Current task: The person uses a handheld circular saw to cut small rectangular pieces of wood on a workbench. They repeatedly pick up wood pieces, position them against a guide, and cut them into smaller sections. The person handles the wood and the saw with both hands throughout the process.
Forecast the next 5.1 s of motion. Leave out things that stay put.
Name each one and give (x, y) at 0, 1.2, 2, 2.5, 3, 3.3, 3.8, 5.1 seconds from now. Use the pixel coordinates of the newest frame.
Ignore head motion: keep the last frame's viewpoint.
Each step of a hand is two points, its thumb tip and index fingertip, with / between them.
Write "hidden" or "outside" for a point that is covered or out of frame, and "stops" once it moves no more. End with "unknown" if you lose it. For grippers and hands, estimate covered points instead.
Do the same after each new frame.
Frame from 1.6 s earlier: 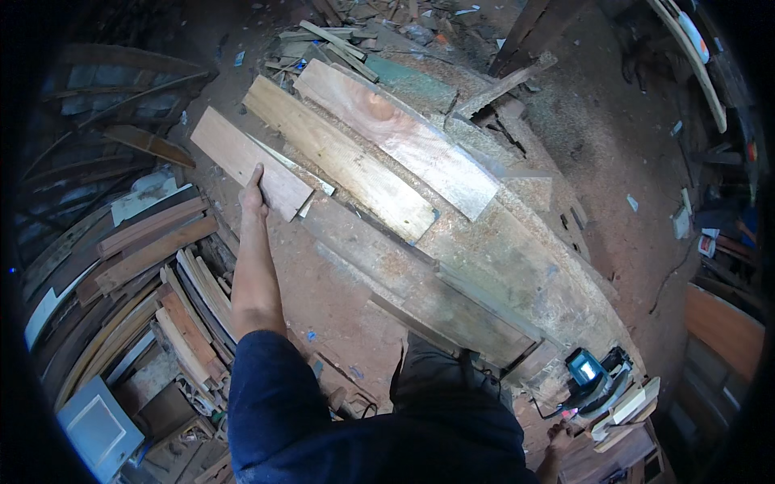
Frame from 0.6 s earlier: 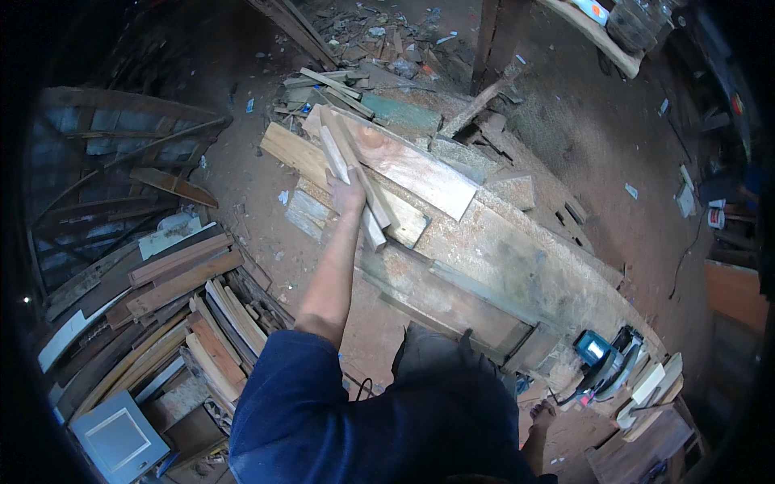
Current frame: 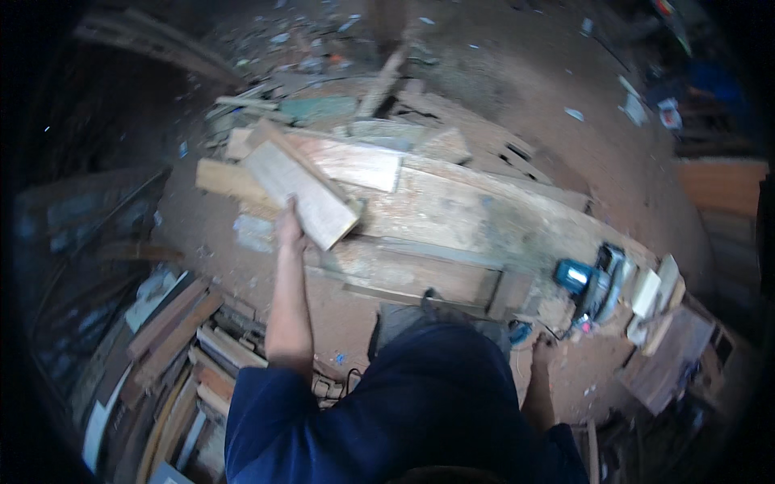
pale whitish wooden plank: (300, 194) (395, 201) stops
left hand: (297, 196)/(306, 199) (444, 241)/(437, 242) (447, 242)/(439, 243) (452, 245)/(442, 244) (453, 244)/(444, 243) (453, 245)/(443, 244) (448, 244)/(438, 244) (438, 219)/(424, 217)
right hand: (543, 335)/(543, 335) (491, 254)/(496, 257) (490, 261)/(496, 263) (494, 262)/(498, 260) (499, 262)/(502, 262) (504, 258)/(507, 259) (496, 263)/(500, 261) (486, 235)/(493, 236)

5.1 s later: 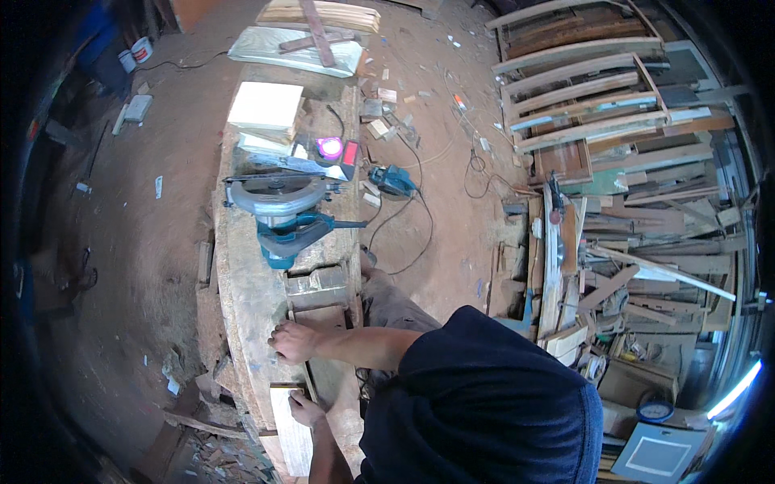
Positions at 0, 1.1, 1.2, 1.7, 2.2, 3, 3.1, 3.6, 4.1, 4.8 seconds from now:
left hand: (291, 391)/(296, 392) (286, 392)/(293, 398) (281, 393)/(293, 397) (283, 393)/(290, 394) (292, 389)/(297, 391) (290, 390)/(294, 388) (276, 398)/(281, 398) (258, 396)/(257, 399) (255, 400)/(250, 396) (304, 409)/(289, 411)
right hand: (281, 357)/(280, 345) (269, 356)/(269, 350) (268, 353)/(268, 348) (274, 356)/(272, 347) (280, 347)/(282, 333) (288, 332)/(291, 324) (289, 333)/(292, 326) (296, 331)/(297, 324) (295, 335)/(297, 327) (287, 329)/(290, 321)

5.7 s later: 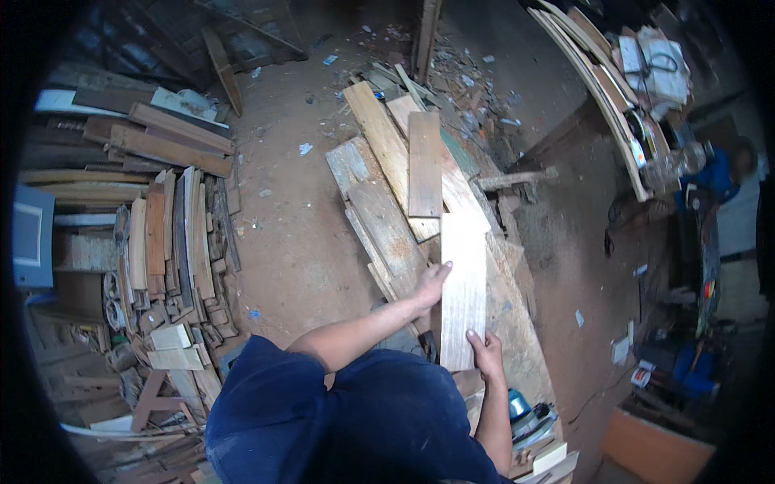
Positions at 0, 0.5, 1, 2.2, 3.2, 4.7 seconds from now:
pale whitish wooden plank: (463, 292) (439, 288) (430, 296) (421, 300) (425, 309) (445, 341)
left hand: (448, 263)/(457, 272) (426, 254)/(432, 262) (397, 221)/(415, 230) (399, 243)/(401, 236) (395, 258)/(393, 252) (417, 319)/(430, 282)
right hand: (470, 334)/(472, 329) (470, 342)/(469, 335) (459, 354)/(468, 344) (446, 355)/(476, 348) (445, 366)/(463, 360) (473, 381)/(485, 384)

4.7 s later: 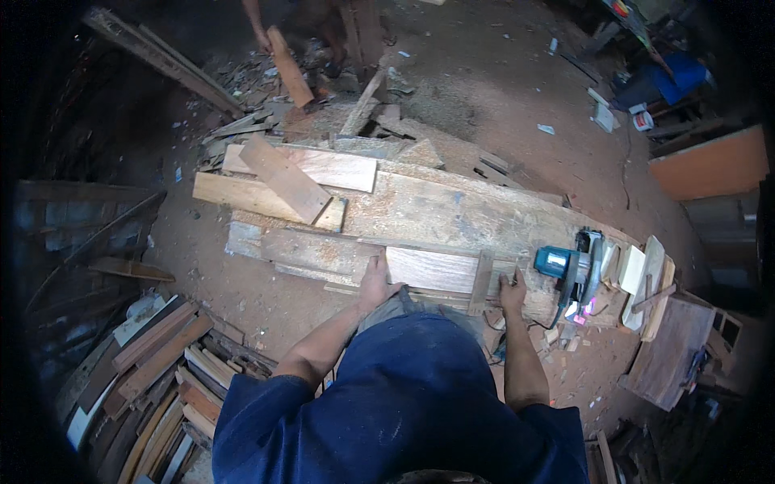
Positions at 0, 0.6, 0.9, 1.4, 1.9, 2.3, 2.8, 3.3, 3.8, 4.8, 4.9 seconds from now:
teal circular saw: (573, 267) (573, 267) (573, 267) (573, 267) (573, 267) (573, 267) (573, 267) (573, 267) (573, 267) (550, 336) (546, 334)
left hand: (402, 284)/(380, 248) (402, 281)/(386, 246) (399, 281)/(385, 247) (391, 275)/(390, 247) (396, 275)/(393, 248) (406, 280)/(394, 246) (412, 288)/(396, 252) (460, 294)/(471, 258) (457, 291)/(472, 253) stops
right hand: (502, 275)/(516, 267) (507, 275)/(516, 266) (508, 275)/(514, 269) (512, 275)/(517, 272) (518, 278)/(519, 275) (516, 280)/(518, 276) (515, 283)/(518, 278) (533, 288)/(541, 279) (559, 275)/(570, 267) (558, 353)/(551, 355) (551, 348)/(546, 349)

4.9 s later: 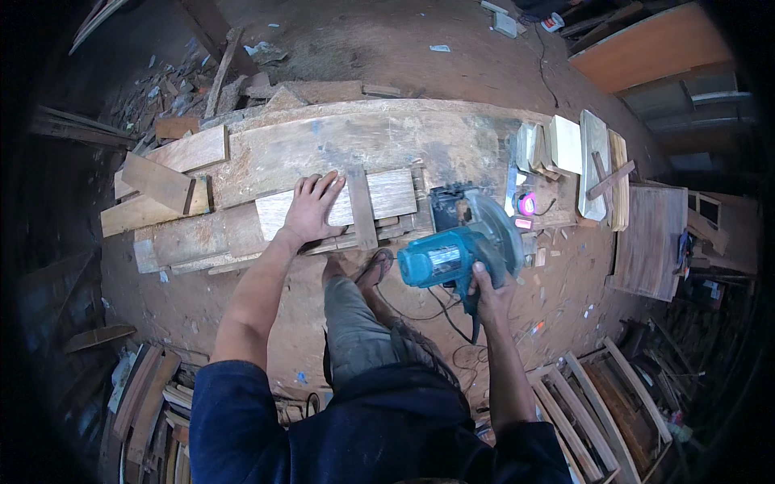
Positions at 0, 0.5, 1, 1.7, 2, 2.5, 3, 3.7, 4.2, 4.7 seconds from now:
teal circular saw: (465, 248) (484, 239) (460, 251) (466, 249) (457, 256) (449, 240) (446, 263) (448, 268) (426, 265) (426, 263)
left hand: (339, 230)/(342, 179) (338, 230)/(340, 179) (339, 231)/(337, 178) (339, 231)/(338, 180) (338, 232)/(336, 179) (335, 234)/(336, 180) (337, 232)/(340, 182) (305, 239)/(258, 209) (309, 237)/(260, 206) (345, 231)/(334, 177)
right hand: (479, 265)/(475, 268) (498, 266)/(496, 261) (482, 271)/(475, 270) (486, 276)/(481, 273) (481, 280)/(474, 277) (462, 265)/(460, 262) (474, 291)/(466, 288) (476, 292)/(466, 287) (451, 284)/(446, 280) (450, 279)/(445, 278)

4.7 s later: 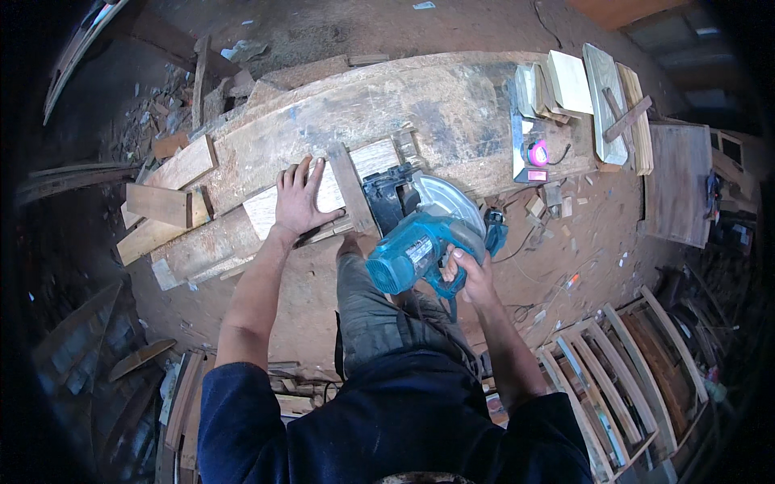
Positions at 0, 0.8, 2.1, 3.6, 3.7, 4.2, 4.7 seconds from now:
pale whitish wooden plank: (322, 189) (321, 188) (323, 191) (319, 199) (307, 202) (264, 224) (260, 219)
teal circular saw: (425, 236) (423, 226) (412, 194) (394, 131) (416, 124) (468, 114) (469, 116)
left hand: (341, 213)/(318, 161) (338, 214)/(322, 161) (340, 216)/(324, 163) (335, 221)/(317, 172) (318, 228)/(299, 181) (273, 248)/(250, 212) (254, 248)/(246, 226)
right hand: (454, 250)/(450, 249) (450, 243)/(448, 241) (448, 212)/(445, 215) (435, 136)/(426, 140) (453, 130)/(445, 133) (448, 133)/(468, 121) (415, 190)/(425, 186)

